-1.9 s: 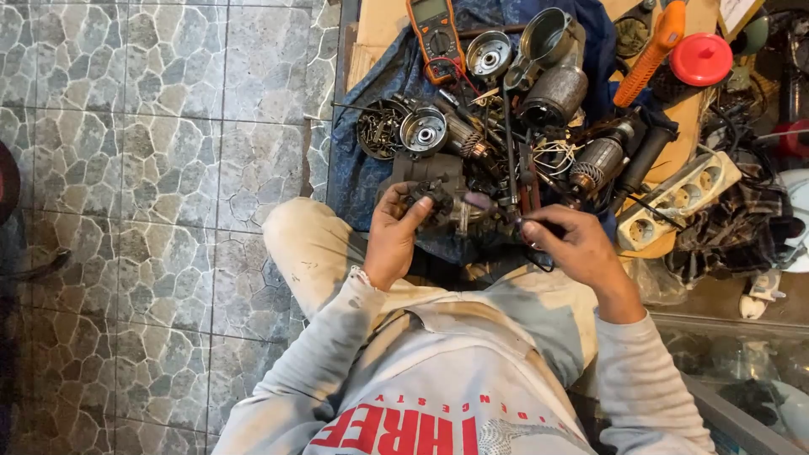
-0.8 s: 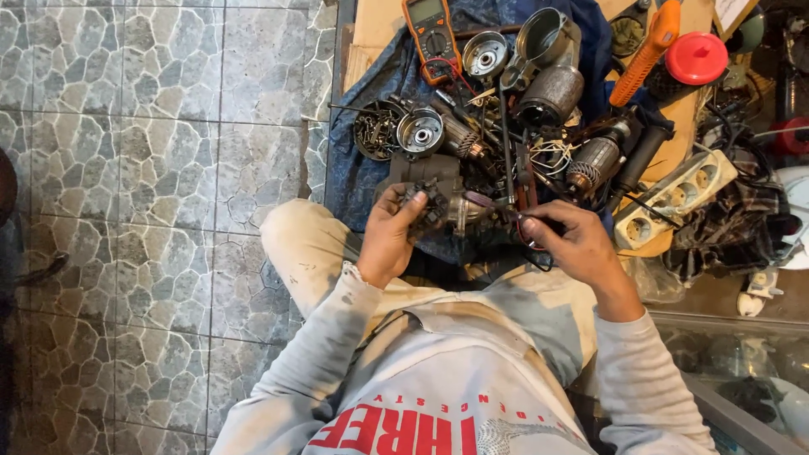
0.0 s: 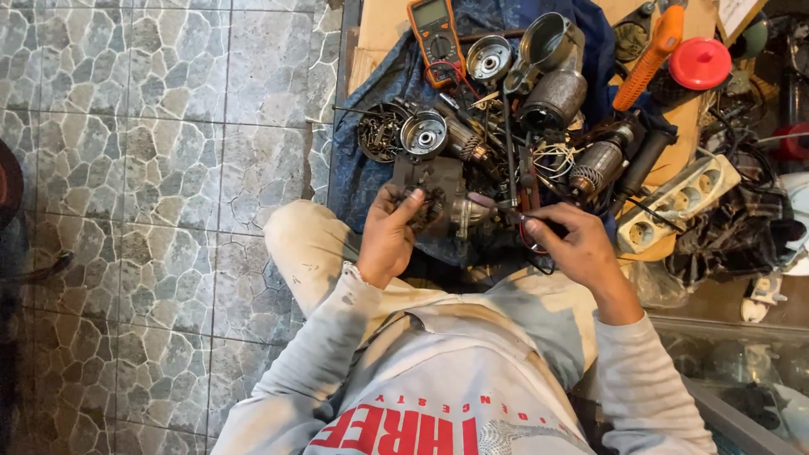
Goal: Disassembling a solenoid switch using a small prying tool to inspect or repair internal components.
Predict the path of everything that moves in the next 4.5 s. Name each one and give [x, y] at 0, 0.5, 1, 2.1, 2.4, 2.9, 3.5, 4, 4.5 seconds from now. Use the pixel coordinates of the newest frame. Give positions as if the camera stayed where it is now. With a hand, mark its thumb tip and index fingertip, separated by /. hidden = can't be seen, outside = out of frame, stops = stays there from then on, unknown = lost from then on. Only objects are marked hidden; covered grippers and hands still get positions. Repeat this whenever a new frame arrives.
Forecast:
round dark metal brush holder plate: [422, 206] [422, 205] [445, 228] [437, 213] [444, 215] [435, 208] [437, 208] [439, 198] [434, 195]
purple toothbrush: [512, 214] [508, 210] [483, 220] [513, 209] [501, 211] [511, 207] [495, 206] [481, 219] [503, 211]
left hand: [422, 184]/[407, 191] [411, 185]/[408, 189] [425, 192]/[454, 199] [417, 199]/[447, 193] [427, 208]/[446, 192] [420, 218]/[429, 186] [428, 223]/[433, 186] [428, 215]/[420, 189] [418, 211]/[417, 181]
right hand: [531, 228]/[530, 220] [525, 223]/[521, 216] [500, 230]/[497, 224] [532, 222]/[535, 212] [518, 223]/[516, 217] [531, 220]/[532, 213] [510, 220]/[509, 214] [497, 232]/[495, 227] [520, 225]/[519, 219]

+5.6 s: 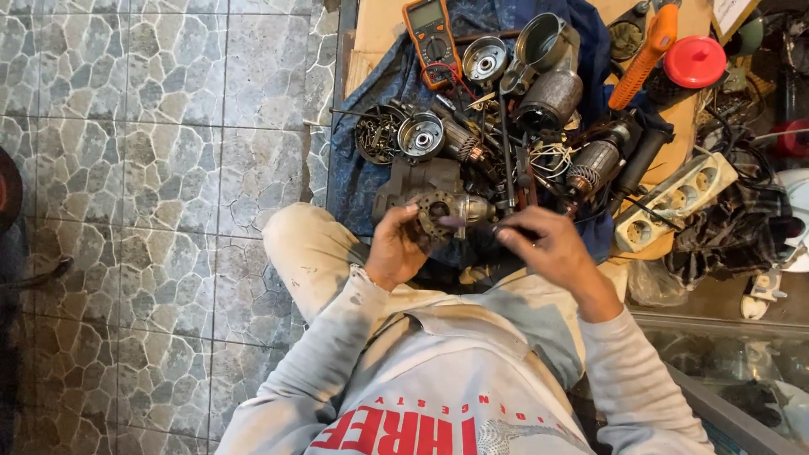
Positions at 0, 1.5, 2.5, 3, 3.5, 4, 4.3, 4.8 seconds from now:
purple toothbrush: [487, 226] [489, 222] [498, 209] [512, 207] [513, 209] [500, 216] [509, 213] [498, 215]
left hand: [411, 210]/[432, 194] [410, 215]/[420, 192] [422, 214]/[439, 209] [421, 222]/[435, 194] [418, 215]/[424, 181] [428, 218]/[421, 187] [420, 215]/[411, 183] [422, 214]/[419, 183]
right hand: [502, 237]/[502, 228] [509, 232]/[508, 224] [515, 220]/[513, 213] [529, 218]/[530, 210] [529, 223]/[527, 215] [514, 229]/[514, 222] [525, 226]/[524, 222] [511, 229]/[512, 223]

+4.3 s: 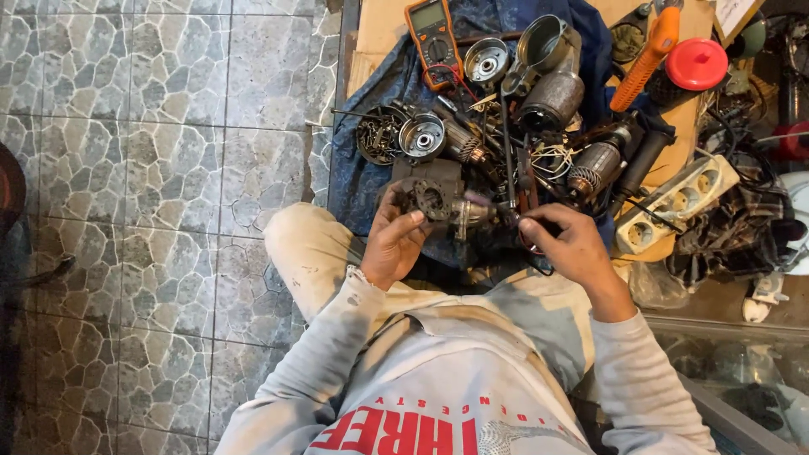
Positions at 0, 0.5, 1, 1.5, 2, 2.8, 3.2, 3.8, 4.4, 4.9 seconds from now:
round dark metal brush holder plate: [430, 200] [432, 201] [441, 210] [448, 223] [439, 209] [430, 200] [424, 209] [436, 216] [422, 211] [421, 210]
purple toothbrush: [509, 212] [498, 215] [483, 226] [499, 209] [510, 210] [507, 213] [510, 212] [488, 225] [514, 211] [510, 212]
left hand: [420, 214]/[412, 182] [422, 213]/[419, 182] [416, 210]/[428, 192] [427, 220]/[442, 199] [424, 222]/[426, 186] [416, 207]/[416, 180] [430, 206]/[422, 193] [461, 234]/[442, 204] [441, 224]/[429, 198] [441, 223]/[428, 197]
right hand: [526, 226]/[524, 221] [512, 228]/[512, 223] [502, 237]/[501, 228] [515, 220]/[513, 212] [529, 222]/[528, 215] [525, 225]/[525, 219] [525, 229]/[522, 224] [509, 235]/[511, 225] [536, 222]/[541, 213] [528, 223]/[534, 216]

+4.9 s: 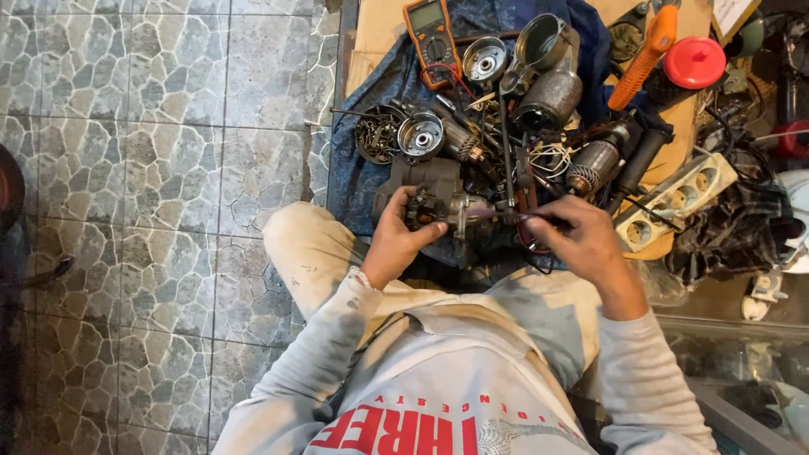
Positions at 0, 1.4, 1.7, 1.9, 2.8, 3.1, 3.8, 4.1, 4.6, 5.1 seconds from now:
round dark metal brush holder plate: [422, 211] [438, 224] [434, 231] [438, 230] [427, 217] [427, 217] [430, 216] [428, 216] [429, 210] [429, 210]
purple toothbrush: [511, 214] [496, 228] [510, 224] [498, 232] [509, 224] [497, 225] [484, 225] [501, 215] [486, 224] [493, 224]
left hand: [443, 225]/[430, 199] [453, 245]/[447, 210] [441, 247]/[444, 219] [444, 247]/[447, 218] [447, 231]/[438, 204] [447, 227]/[429, 206] [436, 203]/[428, 192] stops
right hand: [529, 225]/[535, 218] [512, 233]/[514, 225] [532, 229]/[531, 223] [512, 239]/[513, 229] [526, 229]/[528, 226] [514, 236]/[514, 231] [507, 229]/[506, 224] [518, 227]/[518, 219] [503, 232]/[507, 223] [513, 231]/[516, 222]

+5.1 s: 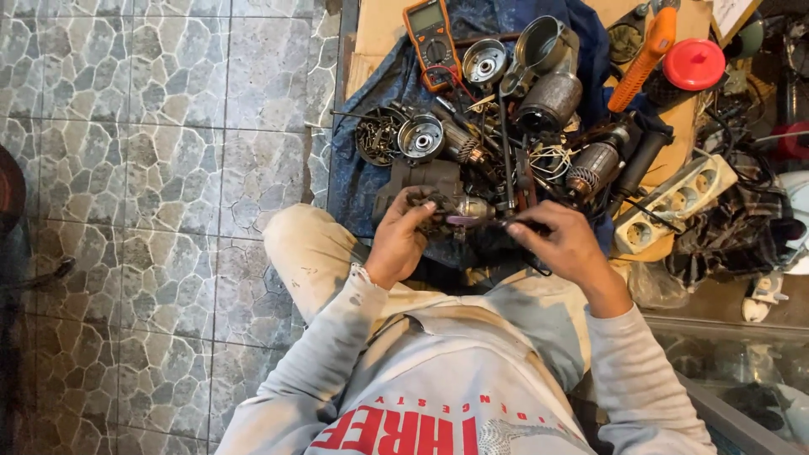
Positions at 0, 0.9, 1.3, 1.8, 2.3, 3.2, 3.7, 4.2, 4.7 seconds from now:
round dark metal brush holder plate: [429, 210] [411, 207] [413, 205] [413, 202] [414, 207] [422, 204] [422, 206] stops
purple toothbrush: [493, 224] [510, 217] [513, 218] [510, 214] [487, 218] [489, 220] [499, 221] [510, 219] [501, 219]
left hand: [430, 203]/[431, 193] [419, 196]/[404, 188] [417, 197]/[404, 184] [415, 196]/[404, 185] [427, 204]/[410, 193] [428, 200]/[419, 194] stops
right hand: [513, 231]/[515, 222] [531, 231]/[534, 223] [533, 231]/[538, 223] [531, 227]/[532, 222] [509, 229]/[509, 222] [505, 232]/[506, 226] [522, 231]/[522, 224] [532, 230]/[533, 223] [520, 229]/[519, 224]

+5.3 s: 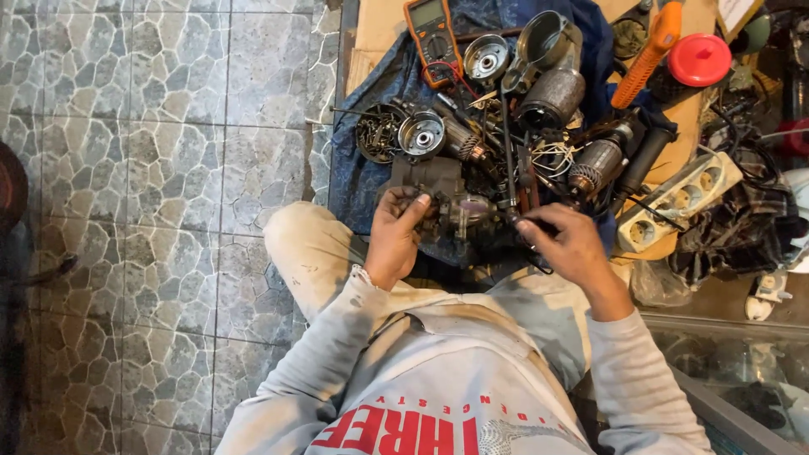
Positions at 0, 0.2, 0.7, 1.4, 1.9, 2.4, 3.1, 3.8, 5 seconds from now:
round dark metal brush holder plate: [418, 210] [424, 212] [424, 211] [419, 209] [424, 208] [426, 200] [428, 197] stops
purple toothbrush: [504, 216] [490, 220] [487, 221] [488, 218] [490, 218] [503, 209] [496, 213] [488, 220] [489, 217]
right hand: [525, 228]/[524, 221] [509, 231]/[509, 225] [505, 231]/[506, 224] [506, 229]/[507, 223] [509, 229]/[509, 222] [523, 224]/[523, 219] [515, 226]/[515, 219] stops

